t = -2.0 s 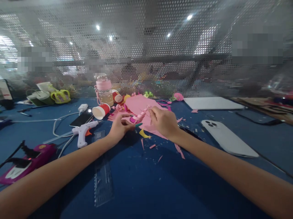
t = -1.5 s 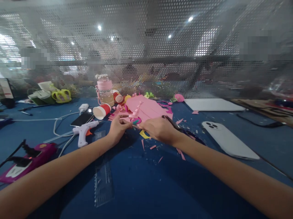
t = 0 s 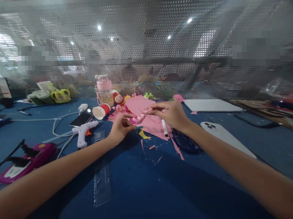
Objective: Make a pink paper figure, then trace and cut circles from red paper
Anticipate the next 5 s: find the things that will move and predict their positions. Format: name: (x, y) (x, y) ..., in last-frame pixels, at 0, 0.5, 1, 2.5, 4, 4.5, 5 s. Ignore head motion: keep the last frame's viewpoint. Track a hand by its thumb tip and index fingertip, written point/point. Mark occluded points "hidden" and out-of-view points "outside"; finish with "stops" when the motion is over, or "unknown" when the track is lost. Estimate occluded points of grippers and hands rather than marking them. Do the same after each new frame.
pink curled paper figure: (142, 116) (135, 111) (134, 111) (120, 113) hidden hidden (102, 60)
magenta paper circle: (135, 121) (136, 121) (136, 121) hidden hidden (134, 141) (134, 141)
white hot glue gun: (83, 131) (83, 131) (83, 131) (83, 131) (83, 131) (93, 124) (103, 117)
left hand: (139, 127)/(134, 118) (135, 122)/(128, 117) (134, 122)/(127, 116) (127, 118)/(118, 115) unknown
right hand: (147, 110)/(146, 112) (152, 101)/(150, 98) (149, 106)/(153, 114) (133, 129)/(128, 125) (33, 101)/(52, 110) (72, 142)/(83, 131) (93, 122)/(93, 124)

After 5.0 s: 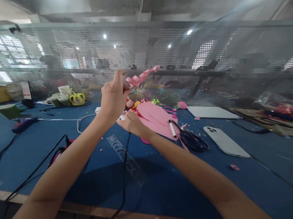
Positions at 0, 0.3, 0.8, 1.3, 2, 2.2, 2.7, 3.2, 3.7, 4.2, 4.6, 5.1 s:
pink curled paper figure: (141, 77) (158, 84) (140, 113) (140, 111) (140, 111) (140, 111) (141, 112) (141, 111) (141, 111) (141, 111) (141, 100) (135, 83)
white hot glue gun: (122, 118) (163, 115) (175, 133) (174, 137) (173, 137) (174, 136) (175, 137) (174, 137) (174, 137) (174, 137) (170, 136) (121, 126)
left hand: (128, 94)/(129, 78) (150, 106)/(146, 90) (145, 121)/(139, 118) (144, 121)/(139, 117) (146, 121)/(140, 118) (146, 121)/(140, 118) (146, 122)/(140, 118) (146, 122)/(141, 118) (146, 121)/(141, 118) (146, 121)/(140, 118) (143, 113)/(137, 107) (135, 100)/(129, 93)
right hand: (119, 121)/(118, 123) (161, 119)/(161, 123) (171, 133)/(168, 140) (170, 132)/(168, 146) (170, 132)/(170, 145) (170, 132)/(172, 146) (172, 132)/(169, 145) (172, 133)/(168, 146) (171, 133)/(168, 146) (172, 133)/(169, 145) (167, 142)/(167, 146) (122, 131)/(126, 123)

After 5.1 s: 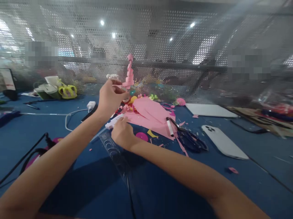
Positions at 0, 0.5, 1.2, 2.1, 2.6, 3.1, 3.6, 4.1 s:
pink curled paper figure: (130, 73) (142, 97) (151, 112) (149, 124) stops
left hand: (129, 94)/(122, 85) (141, 111)/(134, 103) (148, 128)/(143, 114) (138, 144)/(135, 135) (138, 144)/(136, 132) stops
right hand: (114, 129)/(119, 120) (149, 114)/(145, 108) (155, 105)/(155, 106) (149, 121)/(149, 119) stops

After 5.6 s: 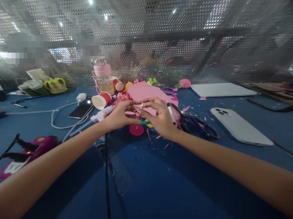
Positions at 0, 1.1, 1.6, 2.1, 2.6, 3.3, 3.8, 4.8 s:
left hand: (142, 124)/(143, 105) (144, 120)/(140, 112) (146, 122)/(142, 117) (146, 121)/(142, 117) (145, 121)/(142, 117) (144, 121)/(138, 115) stops
right hand: (138, 111)/(139, 109) (159, 116)/(160, 109) (157, 141)/(147, 137) (163, 120)/(163, 127) (164, 114)/(160, 118) (166, 113)/(164, 123) (164, 115)/(163, 122) (160, 121)/(157, 118)

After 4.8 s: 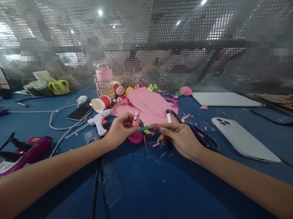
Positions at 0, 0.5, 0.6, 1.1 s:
right hand: (157, 128)/(155, 125) (163, 120)/(171, 132) (165, 118)/(175, 134) (156, 121)/(153, 113)

